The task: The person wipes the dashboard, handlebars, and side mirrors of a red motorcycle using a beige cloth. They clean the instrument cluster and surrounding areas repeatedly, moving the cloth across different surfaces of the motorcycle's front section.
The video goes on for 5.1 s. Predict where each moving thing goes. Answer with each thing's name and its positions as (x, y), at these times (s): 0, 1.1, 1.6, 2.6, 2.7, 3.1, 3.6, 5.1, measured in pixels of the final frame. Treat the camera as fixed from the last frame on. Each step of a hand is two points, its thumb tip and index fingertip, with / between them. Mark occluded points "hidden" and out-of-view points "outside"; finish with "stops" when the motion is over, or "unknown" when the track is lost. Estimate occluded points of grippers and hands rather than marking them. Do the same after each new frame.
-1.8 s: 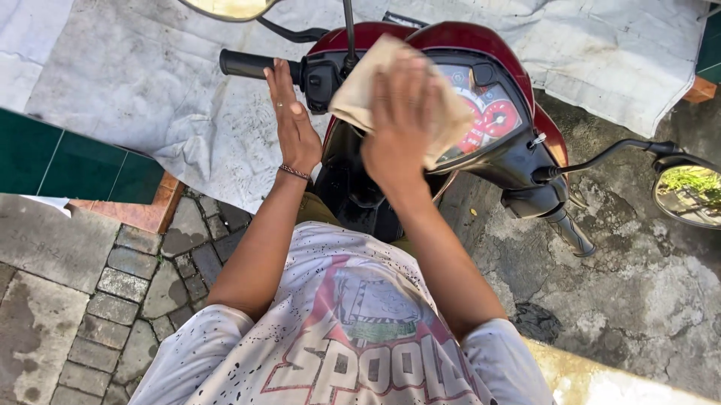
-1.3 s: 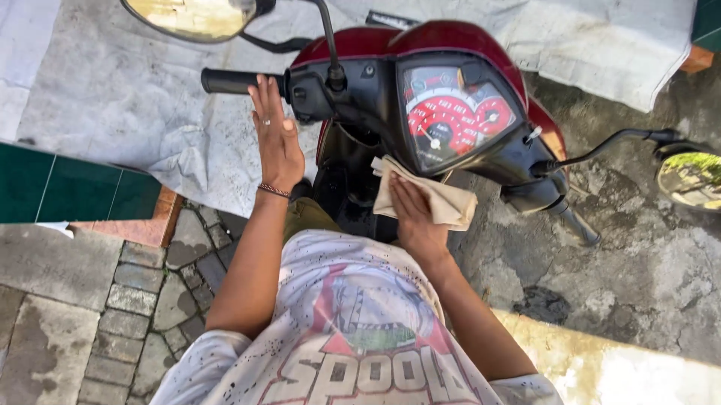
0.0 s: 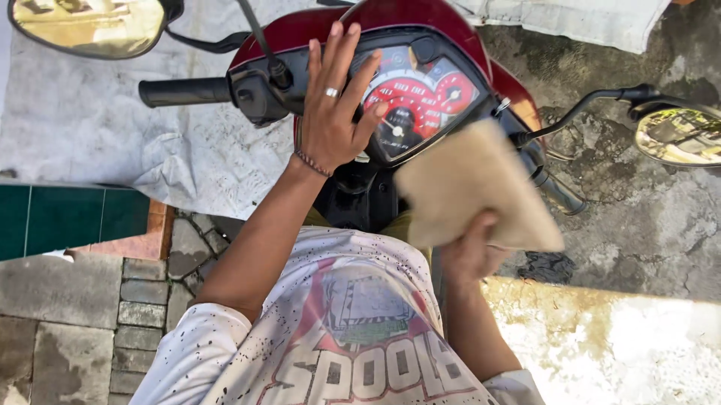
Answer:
beige cloth: (479, 189) (484, 107) (519, 194) (521, 164) (503, 182) (496, 147) (426, 207) (334, 72)
left hand: (388, 98)/(383, 53) (397, 74)/(398, 26) (421, 84)/(413, 24) (477, 105)/(476, 57) (481, 113)/(478, 65) (487, 113)/(475, 68) (414, 165)/(423, 123) (378, 101)/(358, 62)
right hand: (489, 221)/(501, 197) (441, 119)/(492, 91) (491, 197)/(515, 180) (504, 173)/(525, 143) (481, 203)/(504, 162) (487, 156)/(496, 125) (425, 208)/(430, 201) (414, 144)/(438, 79)

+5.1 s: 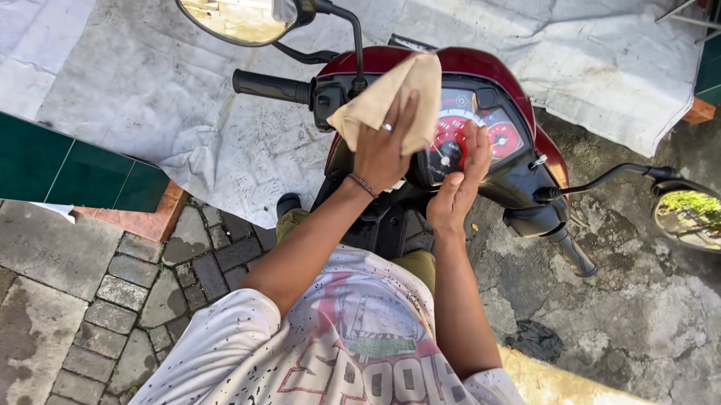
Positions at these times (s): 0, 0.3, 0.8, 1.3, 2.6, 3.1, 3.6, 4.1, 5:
beige cloth: (389, 104) (394, 169) (370, 138) (339, 154) (540, 191) (479, 229) (522, 166) (561, 151) (324, 151)
left hand: (419, 137)/(412, 101) (393, 191)/(395, 166) (400, 165)/(396, 149) (362, 180)/(359, 167) (453, 156)/(457, 104) (448, 152)/(449, 104) (450, 150)/(449, 105) (448, 149)/(446, 103) (346, 173)/(345, 164)
right hand: (454, 175)/(484, 128) (451, 185)/(478, 131) (437, 192)/(455, 135) (445, 186)/(463, 137) (515, 173)/(575, 190) (494, 209)/(473, 227) (495, 170)/(523, 144) (527, 154)/(580, 133) (426, 147)/(481, 120)

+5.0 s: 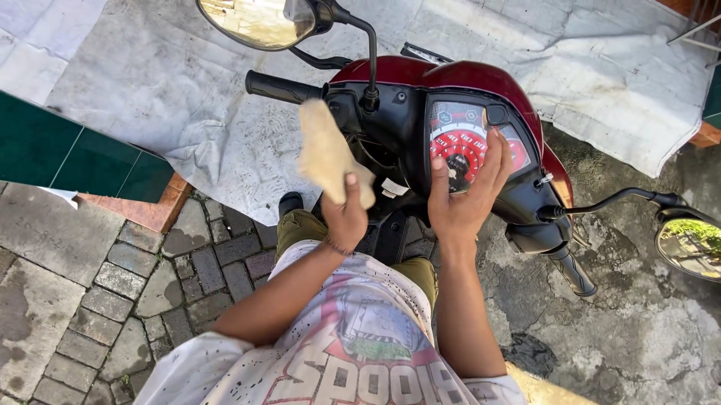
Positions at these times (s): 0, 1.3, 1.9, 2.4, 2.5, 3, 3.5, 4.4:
beige cloth: (330, 155) (397, 146) (417, 103) (465, 209) (493, 179) (465, 147) (561, 196) (552, 210)
left hand: (351, 178)/(351, 169) (393, 155)/(396, 167) (421, 146)/(421, 104) (437, 199)/(443, 162) (440, 156)/(448, 103) (422, 151)/(415, 86) (426, 135)/(419, 82) (445, 142)/(441, 97)
right hand: (434, 157)/(490, 133) (445, 176)/(462, 133) (441, 152)/(466, 120) (443, 221)/(480, 161) (484, 193)/(506, 169) (436, 165)/(453, 135) (534, 202)/(543, 200) (534, 217)/(547, 201)

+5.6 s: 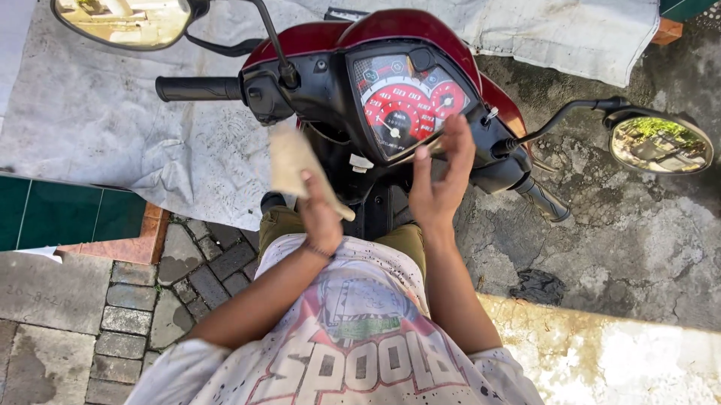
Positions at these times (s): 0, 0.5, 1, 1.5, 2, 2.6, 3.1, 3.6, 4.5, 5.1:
beige cloth: (299, 171) (373, 189) (465, 217) (433, 169) (479, 113) (472, 191) (431, 163) (478, 129) (125, 142) (283, 44)
left hand: (306, 175)/(316, 172) (380, 200)/(383, 191) (417, 189)/(408, 153) (418, 156)/(423, 101) (418, 153)/(417, 98) (415, 162)/(415, 102) (412, 163)/(414, 110) (431, 162)/(430, 100) (187, 130)/(178, 118) (310, 80)/(277, 37)
right hand: (420, 150)/(455, 118) (424, 209)/(421, 181) (443, 222)/(476, 225) (427, 184)/(442, 168) (471, 134)/(505, 105) (465, 184)/(482, 171) (429, 174)/(447, 148) (456, 147)/(477, 113) (245, 74)/(244, 26) (320, 18)/outside

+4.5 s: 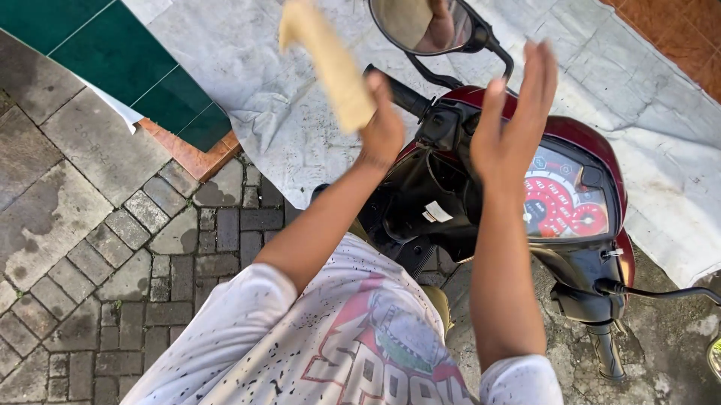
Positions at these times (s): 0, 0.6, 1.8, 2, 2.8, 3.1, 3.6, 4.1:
beige cloth: (329, 65) (506, 73) (628, 80) (511, 37) (569, 255) outside (646, 307) (606, 328)
left hand: (383, 88)/(375, 73) (500, 113)/(510, 66) (490, 113)/(494, 90) (488, 121)/(491, 99) (515, 208)/(525, 200) (629, 276)/(660, 250) (623, 263)/(641, 255) (637, 301)/(681, 301)
right hand: (499, 83)/(524, 48) (581, 78)/(537, 33) (574, 101)/(620, 81) (516, 78)/(507, 32) (580, 266)/(593, 252) outside (617, 319)/(639, 297) (621, 339)/(632, 334)

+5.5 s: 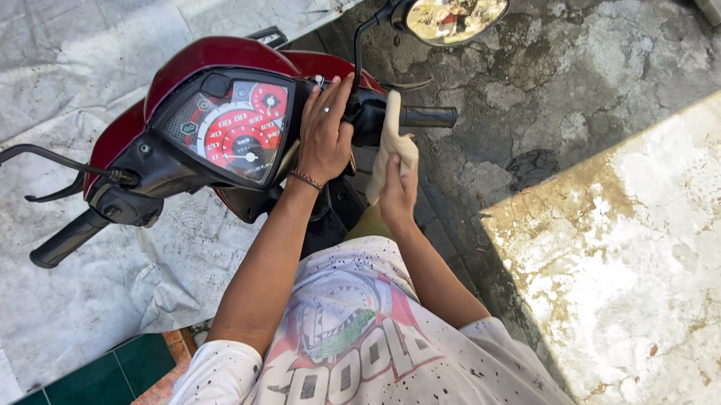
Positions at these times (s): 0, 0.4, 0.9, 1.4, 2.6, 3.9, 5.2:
beige cloth: (392, 146) (432, 110) (369, 173) (380, 150) (231, 195) (161, 227) (123, 166)
left hand: (343, 122)/(350, 74) (336, 116)/(346, 73) (332, 111)/(336, 75) (328, 116)/(333, 81) (199, 204)/(210, 186) (145, 241)/(149, 228) (183, 169)/(132, 152)
right hand: (394, 154)/(399, 134) (408, 129)/(413, 117) (379, 188)/(379, 169) (392, 132)/(375, 121) (195, 194)/(184, 158) (195, 187)/(185, 151) (208, 192)/(187, 147)

